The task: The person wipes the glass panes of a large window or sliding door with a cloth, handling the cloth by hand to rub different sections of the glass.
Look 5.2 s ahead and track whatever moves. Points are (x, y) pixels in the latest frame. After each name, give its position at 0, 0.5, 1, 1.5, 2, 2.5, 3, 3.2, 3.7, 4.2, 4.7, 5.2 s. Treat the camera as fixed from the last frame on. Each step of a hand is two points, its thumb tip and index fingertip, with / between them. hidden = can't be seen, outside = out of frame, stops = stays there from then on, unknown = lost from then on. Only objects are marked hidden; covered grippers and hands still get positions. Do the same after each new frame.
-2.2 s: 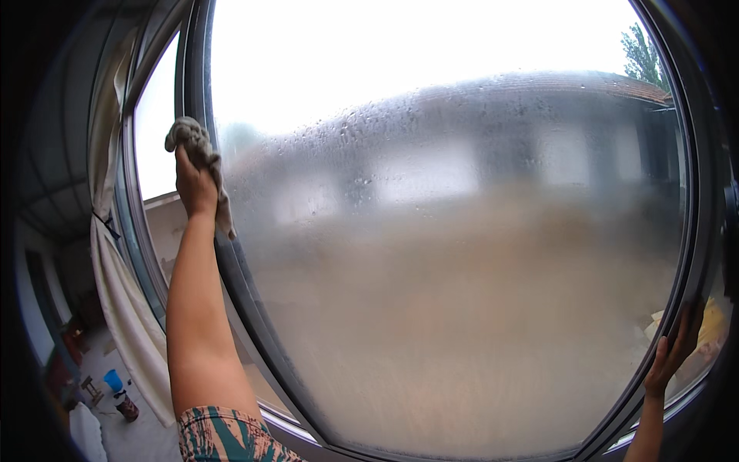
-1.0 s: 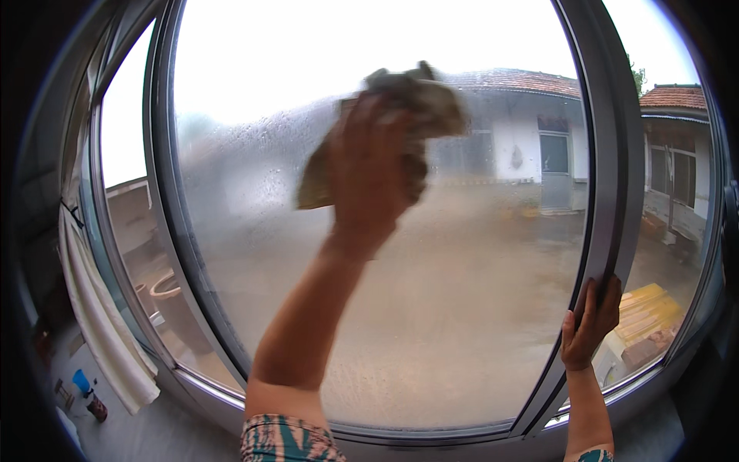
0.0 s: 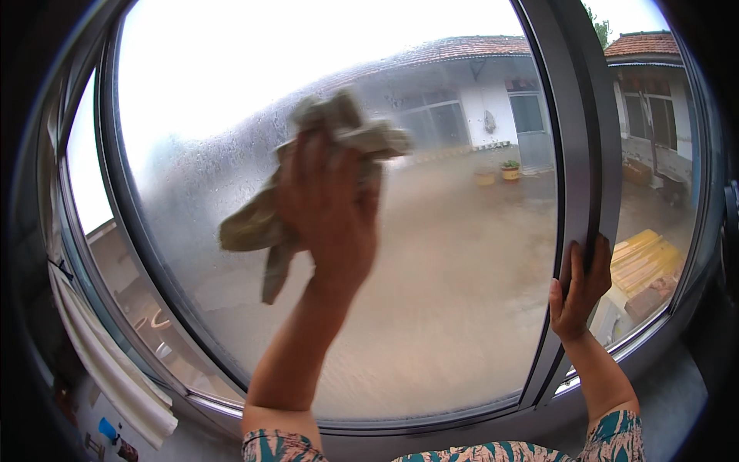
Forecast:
gray-green cleaning cloth: (321, 162) (459, 163) (162, 250) (191, 282) (507, 199) (294, 256) (184, 318) (215, 324) (491, 244) (411, 285) (193, 333) (273, 354)
left hand: (368, 178)/(351, 141) (499, 196)/(502, 168) (170, 261)/(150, 246) (202, 291)/(179, 283) (544, 233)/(544, 211) (325, 279)/(312, 259) (194, 323)/(177, 315) (232, 333)/(207, 324) (520, 276)/(516, 247) (428, 315)/(428, 294) (202, 339)/(183, 328) (292, 361)/(263, 352)

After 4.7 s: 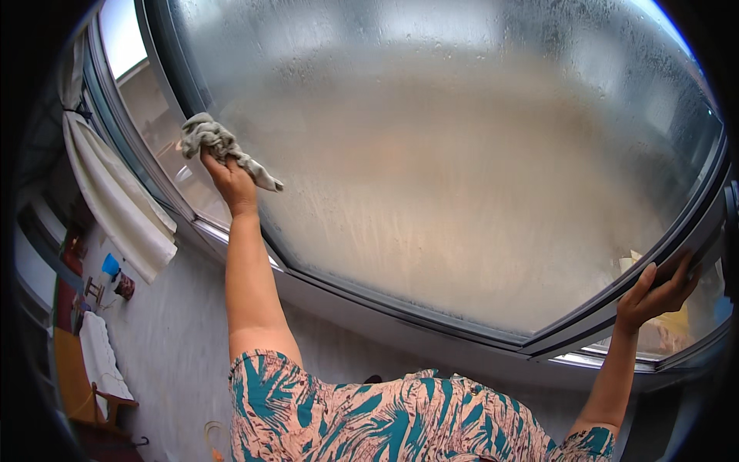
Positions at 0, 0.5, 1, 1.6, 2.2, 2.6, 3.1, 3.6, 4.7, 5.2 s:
gray-green cleaning cloth: (217, 143) (313, 182) (640, 218) (526, 305) (489, 332) (443, 328) (514, 351) (476, 330) (328, 294) (341, 268)
left hand: (226, 152)/(206, 138) (335, 197)/(301, 177) (636, 252)/(649, 243) (515, 320)/(530, 319) (481, 347)/(495, 347) (435, 340)/(451, 335) (505, 334)/(517, 334) (462, 310)/(473, 311) (318, 266)/(324, 269) (349, 264)/(321, 252)
right hand: (656, 267)/(686, 254) (654, 273)/(690, 257) (639, 288)/(665, 260) (527, 396)/(528, 386) (504, 426)/(504, 418) (503, 417)/(502, 409) (502, 440)/(503, 436) (503, 443)/(504, 439) (504, 412)/(506, 406) (536, 372)/(536, 368)

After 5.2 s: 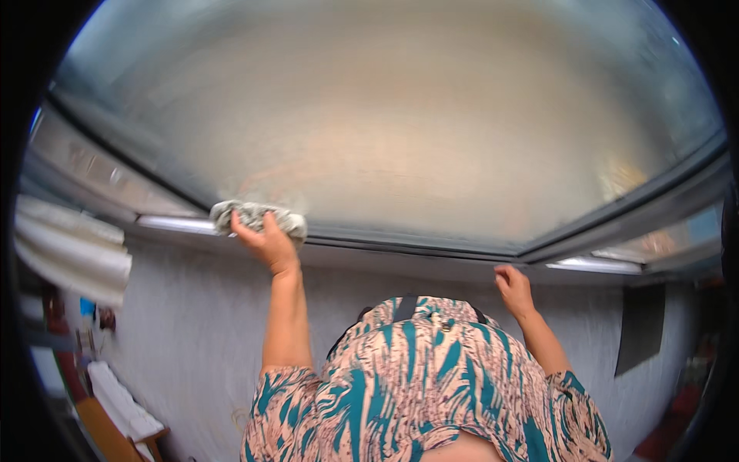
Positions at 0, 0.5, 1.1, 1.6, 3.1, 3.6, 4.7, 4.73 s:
gray-green cleaning cloth: (259, 219) (327, 202) (459, 229) (420, 241) (362, 177) (193, 212) (99, 178) (100, 169)
left hand: (264, 212)/(235, 210) (349, 206)/(314, 184) (456, 238)/(472, 231) (416, 252)/(424, 247) (375, 185)/(376, 167) (197, 199)/(193, 200) (132, 149)/(112, 145) (140, 140)/(114, 136)
right hand: (498, 276)/(497, 271) (616, 162)/(642, 138) (609, 147)/(620, 109) (603, 145)/(610, 105) (629, 181)/(641, 144) (649, 204)/(663, 181) (667, 233)/(682, 214) (668, 234)/(683, 215)

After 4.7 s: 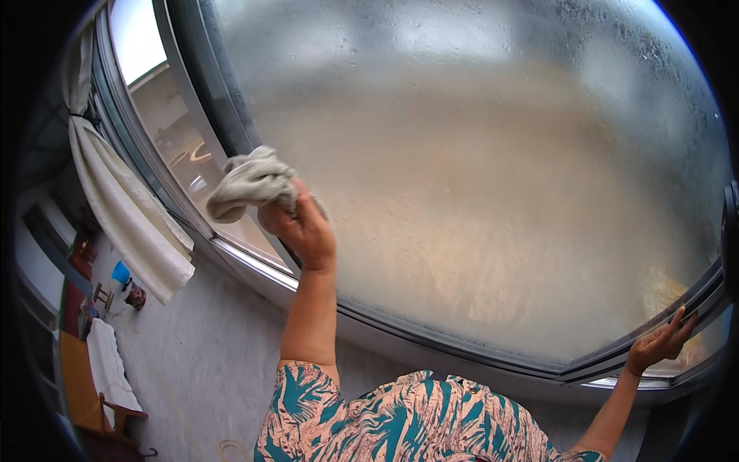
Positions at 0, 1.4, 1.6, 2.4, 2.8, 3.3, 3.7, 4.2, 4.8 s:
gray-green cleaning cloth: (256, 185) (312, 47) (196, 35) outside hidden hidden hidden (637, 287) (561, 364)
left hand: (298, 186)/(277, 170) (319, 67)/(289, 29) (236, 38)/(217, 28) outside unknown
right hand: (673, 329)/(684, 307) (677, 323)/(688, 299) (676, 321)/(688, 296) (674, 321)/(689, 297) (674, 321)/(688, 297) (670, 323)/(686, 300) (671, 321)/(687, 299) (635, 358)/(653, 339) (583, 375)/(556, 363)

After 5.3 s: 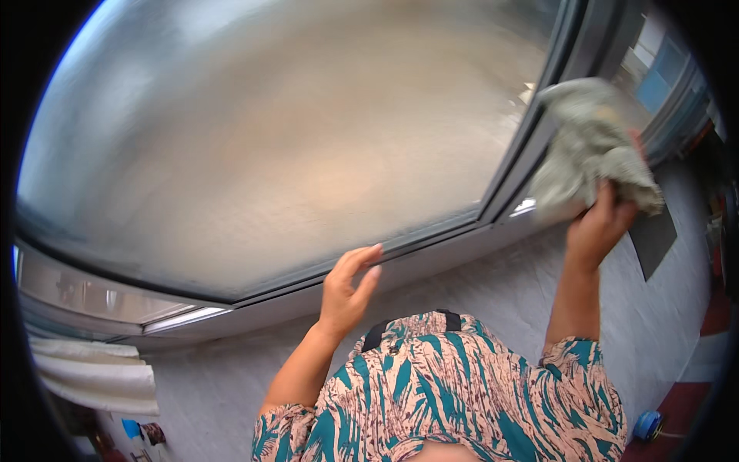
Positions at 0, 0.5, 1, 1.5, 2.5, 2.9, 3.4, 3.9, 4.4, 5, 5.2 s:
gray-green cleaning cloth: (591, 150) (448, 139) (494, 73) outside (627, 10) (575, 164) (564, 162) (445, 182) (388, 70) hidden hidden
left hand: (376, 270)/(378, 248) (154, 246)/(137, 254) (168, 213)/(169, 220) (169, 211)/(169, 220) (157, 219)/(159, 224) (146, 223)/(149, 230) (160, 226)/(161, 228) (247, 191)/(232, 173) (311, 170)/(281, 148) (266, 186)/(261, 176) (255, 190)/(258, 185)
right hand: (603, 165)/(626, 139) (452, 149)/(456, 128) (473, 96)/(494, 73) outside unknown

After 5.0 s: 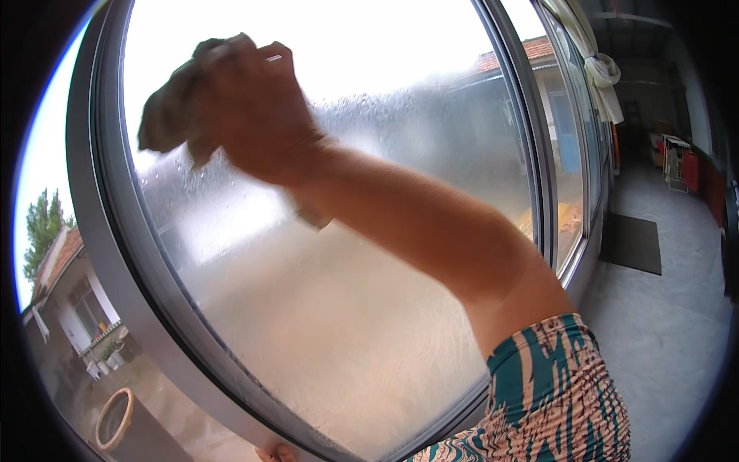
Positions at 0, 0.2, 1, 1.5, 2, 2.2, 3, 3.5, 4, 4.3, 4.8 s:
gray-green cleaning cloth: (196, 98) (401, 44) (256, 289) (497, 129) (332, 259) (274, 316) (528, 201) (498, 276) (341, 394) (416, 370) (526, 266)
left hand: (282, 449)/(276, 443) (276, 452)/(276, 448) (273, 429)/(271, 427) (256, 431)/(244, 426) (253, 449)/(242, 442) (255, 423)/(248, 414) (240, 461)/(231, 450) (224, 421)/(215, 416) (258, 397)/(240, 396) (250, 418)/(243, 408) (200, 448)/(197, 437)
right hand: (211, 119)/(208, 106) (392, 48)/(388, 39) (239, 326)/(226, 288) (492, 148)/(498, 121) (337, 287)/(344, 245) (259, 345)/(252, 318) (523, 204)/(534, 184) (488, 296)/(504, 267) (358, 413)/(343, 402) (429, 384)/(415, 378) (522, 278)/(525, 254)

